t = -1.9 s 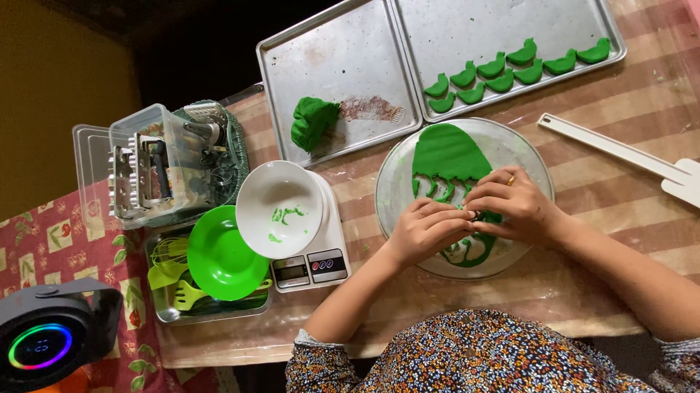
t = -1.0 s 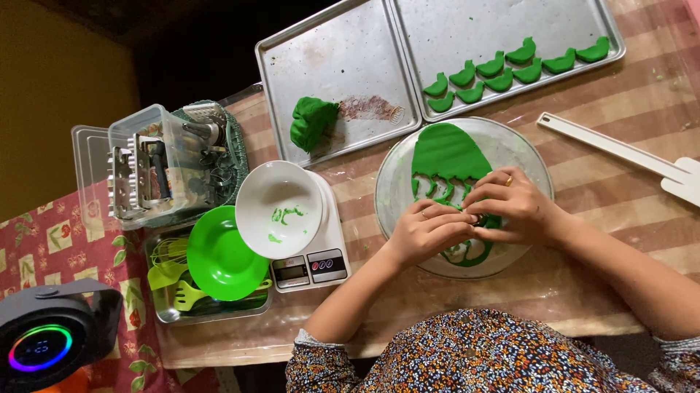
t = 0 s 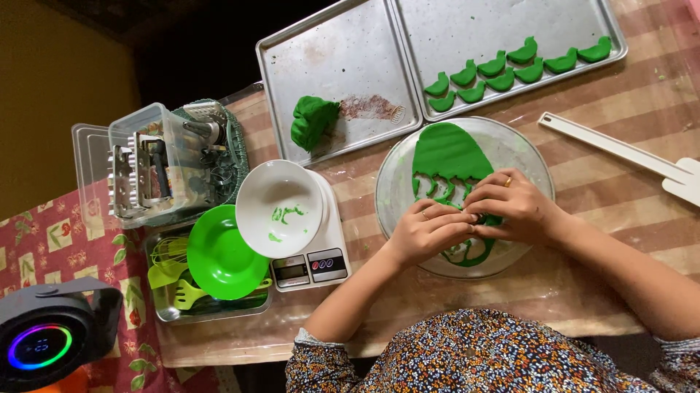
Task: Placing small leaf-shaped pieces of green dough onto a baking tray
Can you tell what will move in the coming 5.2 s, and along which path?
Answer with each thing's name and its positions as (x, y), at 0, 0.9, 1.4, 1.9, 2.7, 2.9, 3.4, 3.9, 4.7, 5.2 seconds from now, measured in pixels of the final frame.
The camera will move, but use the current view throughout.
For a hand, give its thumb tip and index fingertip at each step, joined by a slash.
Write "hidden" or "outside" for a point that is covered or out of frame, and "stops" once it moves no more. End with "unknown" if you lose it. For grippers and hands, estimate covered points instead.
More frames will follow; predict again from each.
left hand: (470, 226)/(471, 228) (470, 225)/(471, 228) (474, 230)/(473, 226) (473, 229)/(475, 227) (471, 229)/(474, 227) (472, 230)/(475, 227) (471, 231)/(474, 225) (472, 229)/(470, 220) stops
right hand: (467, 224)/(466, 215) (469, 227)/(467, 216) (472, 227)/(467, 215) (472, 226)/(467, 216) (473, 226)/(467, 215) (473, 225)/(467, 214) (473, 239)/(465, 216) (473, 229)/(467, 208) stops

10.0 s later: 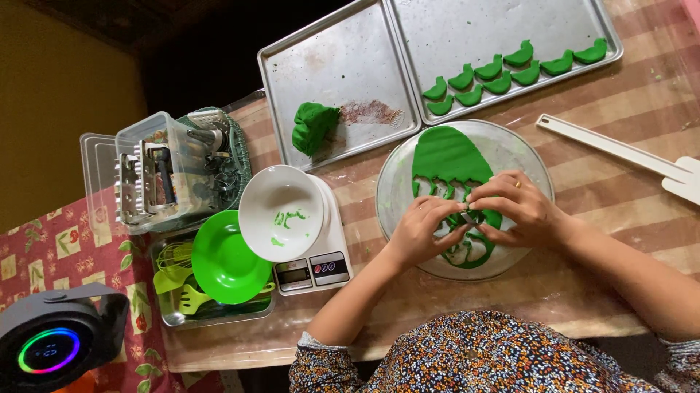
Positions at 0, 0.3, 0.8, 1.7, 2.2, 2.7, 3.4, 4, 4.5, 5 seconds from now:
small green dough cutout: (471, 217) (471, 217) (471, 218) (467, 217) (451, 216) stops
right hand: (475, 223)/(471, 206) (478, 225)/(471, 206) (475, 223)/(467, 206) (475, 221)/(468, 206) (475, 211)/(467, 207) (470, 219)/(466, 212) (470, 224)/(466, 213) (467, 224)/(464, 216) stops

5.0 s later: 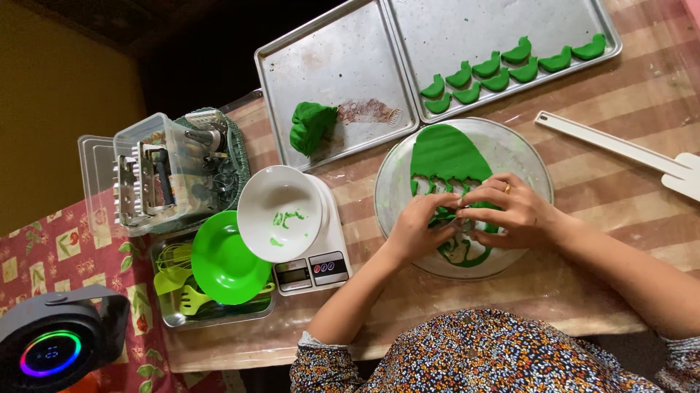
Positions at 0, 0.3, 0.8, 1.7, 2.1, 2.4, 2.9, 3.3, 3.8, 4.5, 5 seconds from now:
small metal cookie cutter: (459, 213) (459, 211) (461, 212) (502, 183) (505, 182) (506, 184) (499, 179) stops
small green dough cutout: (444, 216) (444, 215) (444, 214) (427, 206) (426, 205) (426, 204) (443, 216) (460, 228) (465, 218) (465, 212) (466, 209)
left hand: (459, 219)/(457, 196) (459, 218)/(458, 196) (458, 217)/(458, 195) (439, 205)/(432, 193) (441, 206)/(432, 193) (442, 204)/(434, 193) (453, 226)/(445, 210) (466, 233)/(462, 223) (469, 229)/(463, 209) (461, 220)/(461, 207) (461, 222)/(459, 205)
right hand: (468, 229)/(460, 217) (472, 229)/(460, 215) (472, 226)/(465, 214) (513, 188)/(503, 176) (515, 195)/(503, 177) (519, 195)/(503, 180) (477, 235)/(472, 207) (466, 235)/(465, 223) (467, 227)/(465, 210) (470, 221)/(467, 210) (476, 217)/(468, 212)

